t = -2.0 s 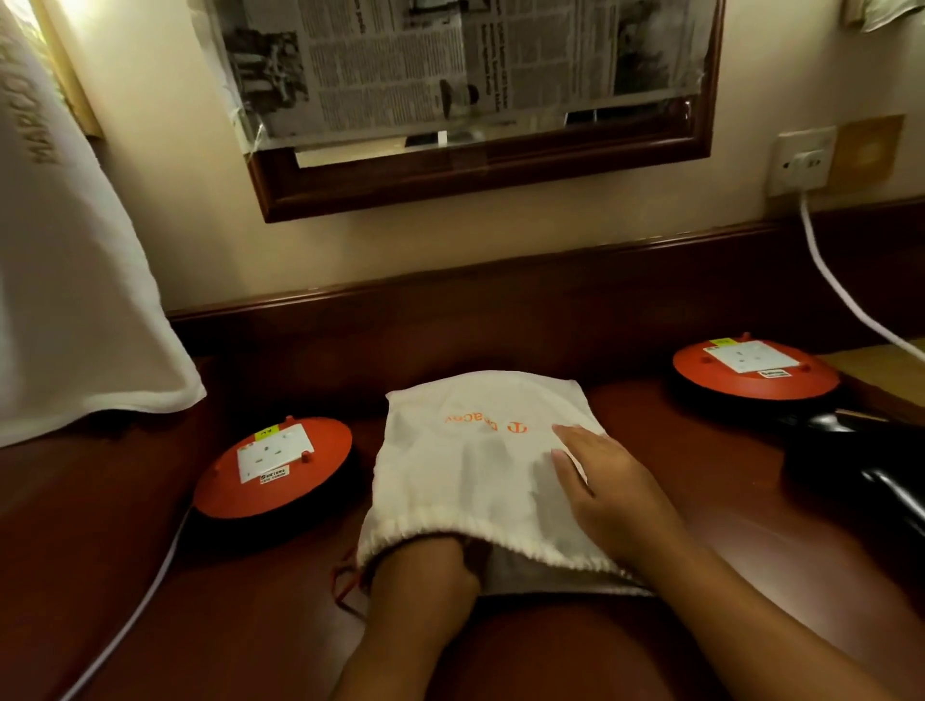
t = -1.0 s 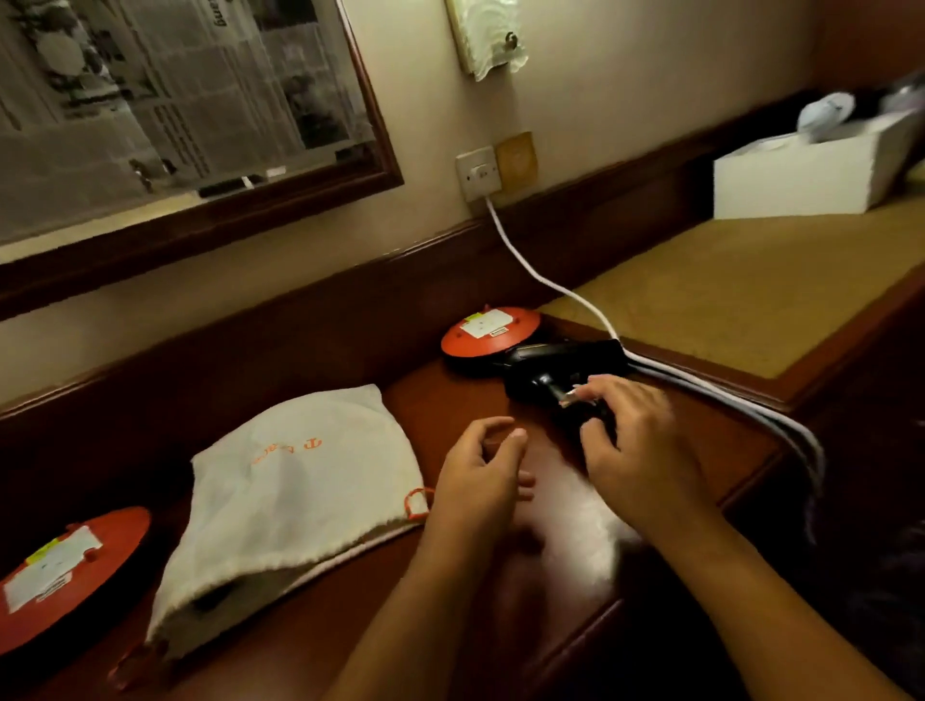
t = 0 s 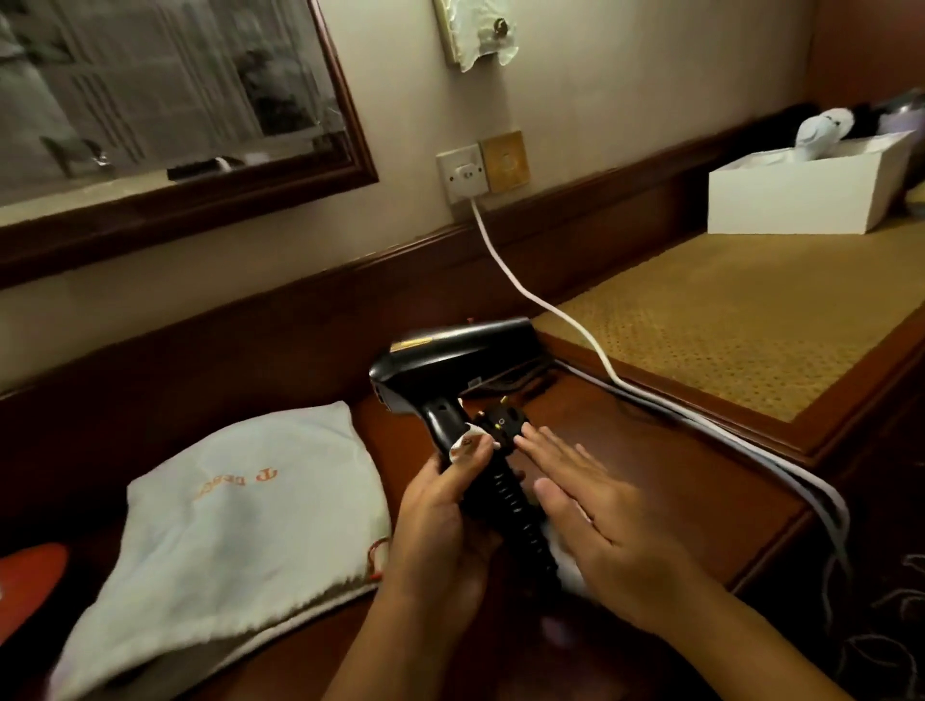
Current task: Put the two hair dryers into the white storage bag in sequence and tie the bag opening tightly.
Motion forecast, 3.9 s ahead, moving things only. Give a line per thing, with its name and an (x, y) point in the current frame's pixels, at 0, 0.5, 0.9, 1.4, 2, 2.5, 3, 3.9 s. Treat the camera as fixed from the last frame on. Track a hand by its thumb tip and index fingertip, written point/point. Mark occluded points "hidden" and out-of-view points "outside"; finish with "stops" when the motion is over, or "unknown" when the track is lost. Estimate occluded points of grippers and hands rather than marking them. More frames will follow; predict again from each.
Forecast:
white drawstring storage bag: (238, 538) (293, 515) (275, 551) (238, 491) (242, 496) (249, 486) (260, 477) (287, 490)
black hair dryer: (455, 397) (7, 590) (141, 567) (253, 505) (274, 540) (250, 528) (231, 573) (263, 565)
left hand: (498, 446)/(506, 437) outside/(48, 649) outside/(80, 639) (232, 597)/(218, 510) (295, 584)/(226, 508) (274, 557)/(202, 474) (310, 488)/(316, 493) (184, 620)/(176, 598)
right hand: (540, 479)/(513, 430) (305, 612)/(312, 585) (256, 434)/(267, 450) (285, 411)/(282, 426) (298, 437)/(307, 439) (280, 439)/(295, 435) (286, 482)/(297, 475) (302, 592)/(287, 538)

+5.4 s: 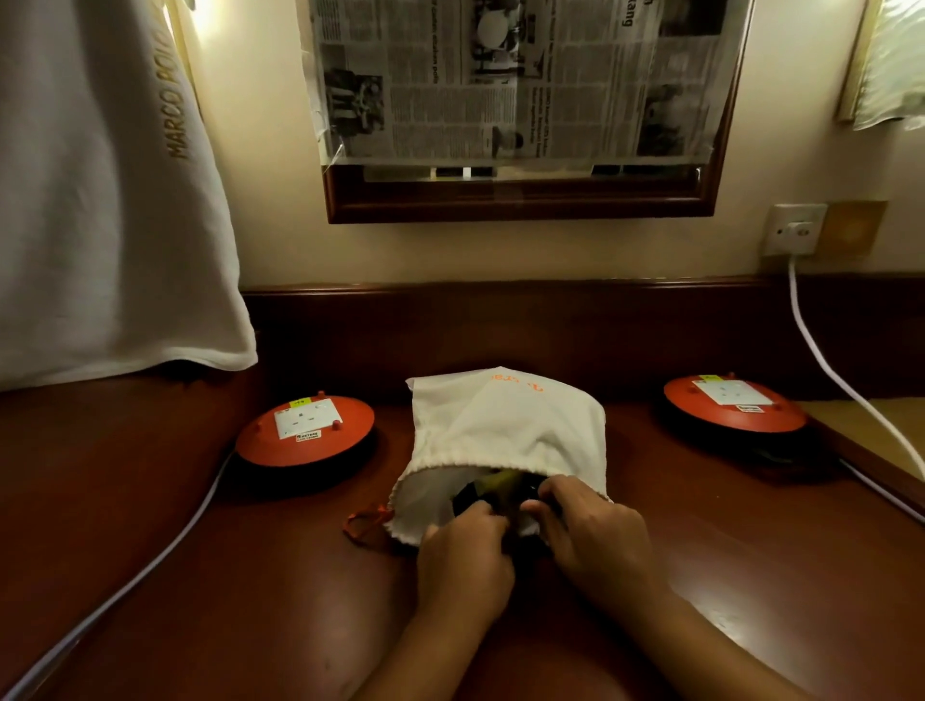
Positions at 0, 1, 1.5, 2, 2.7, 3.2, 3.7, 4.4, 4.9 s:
white drawstring storage bag: (504, 438) (523, 437) (528, 439) (523, 449) (536, 440) (535, 444) (530, 431) (524, 423) (523, 426)
black hair dryer: (509, 494) (519, 496) (530, 489) stops
left hand: (501, 534)/(511, 524) (436, 508)/(430, 490) (447, 534)/(453, 539) (420, 484)/(398, 450) (313, 463)/(318, 486) (490, 510)/(488, 479) (499, 522)/(499, 485) (504, 532)/(514, 483) (519, 510)/(515, 475)
right hand: (527, 505)/(543, 504) (478, 536)/(457, 494) (469, 523)/(475, 501) (608, 506)/(611, 467) (710, 467)/(753, 507) (564, 520)/(561, 481) (547, 525)/(552, 481) (518, 525)/(539, 502) (548, 485)/(549, 477)

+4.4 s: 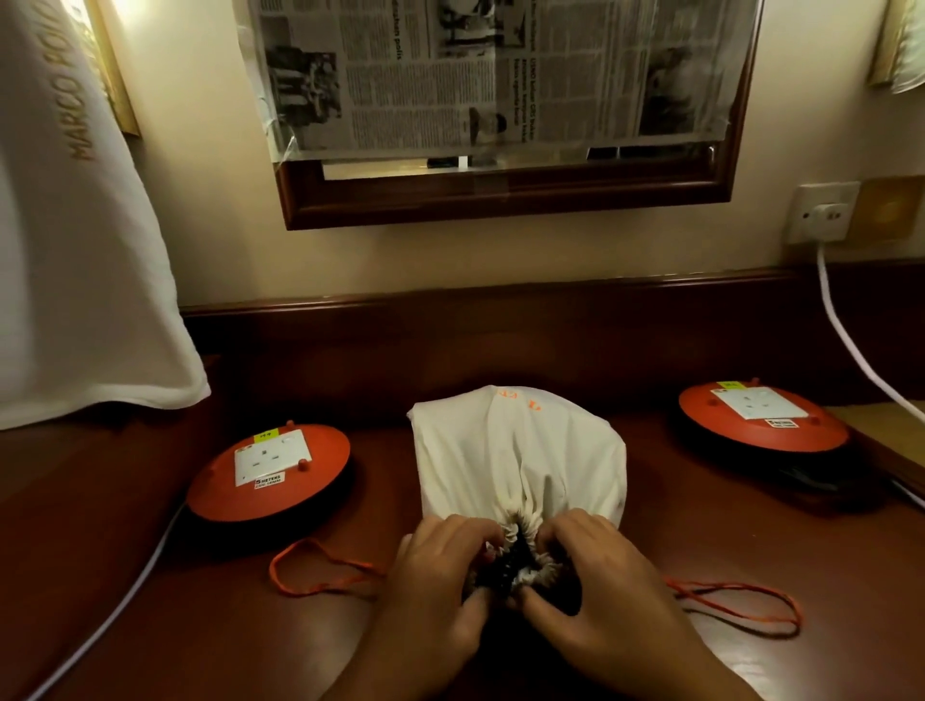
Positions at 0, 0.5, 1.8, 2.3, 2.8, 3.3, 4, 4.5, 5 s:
white drawstring storage bag: (517, 465) (516, 471) (518, 469) (512, 471) (527, 477) (537, 480) (537, 489) (532, 466) (529, 457)
left hand: (497, 602)/(508, 543) (514, 580)/(508, 537) (499, 555)/(499, 550) (490, 549)/(491, 544) (510, 556)/(497, 541) (401, 508)/(387, 514) (506, 569)/(504, 563) (518, 532)/(517, 533) (496, 527)/(489, 557)
right hand: (513, 602)/(538, 569) (550, 544)/(550, 536) (508, 567)/(516, 531) (506, 555)/(517, 543) (562, 563)/(567, 545) (655, 506)/(684, 519) (508, 597)/(528, 514) (512, 581)/(542, 512) (509, 532)/(542, 513)

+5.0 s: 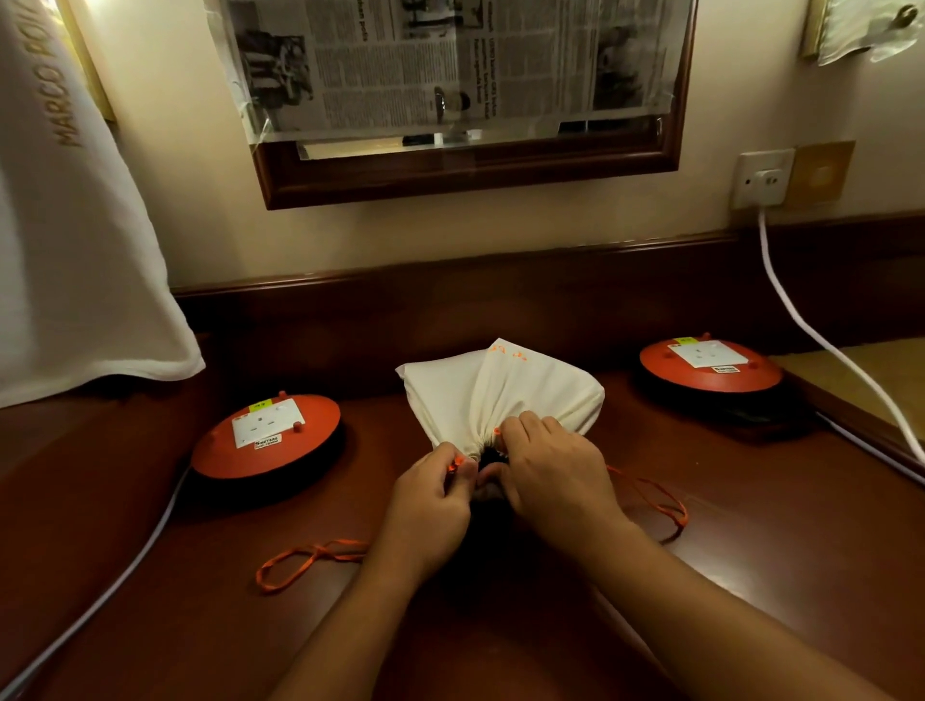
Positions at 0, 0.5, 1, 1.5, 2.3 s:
white drawstring storage bag: (499, 402) (479, 400) (482, 418) (484, 421) (500, 400)
left hand: (472, 461)/(467, 486) (482, 477)/(481, 482) (420, 470)/(401, 481) (366, 480)/(354, 485) (493, 448)/(479, 427)
right hand: (484, 465)/(512, 449) (482, 455)/(497, 442) (554, 433)/(561, 443) (588, 437)/(581, 445) (523, 486)/(532, 424)

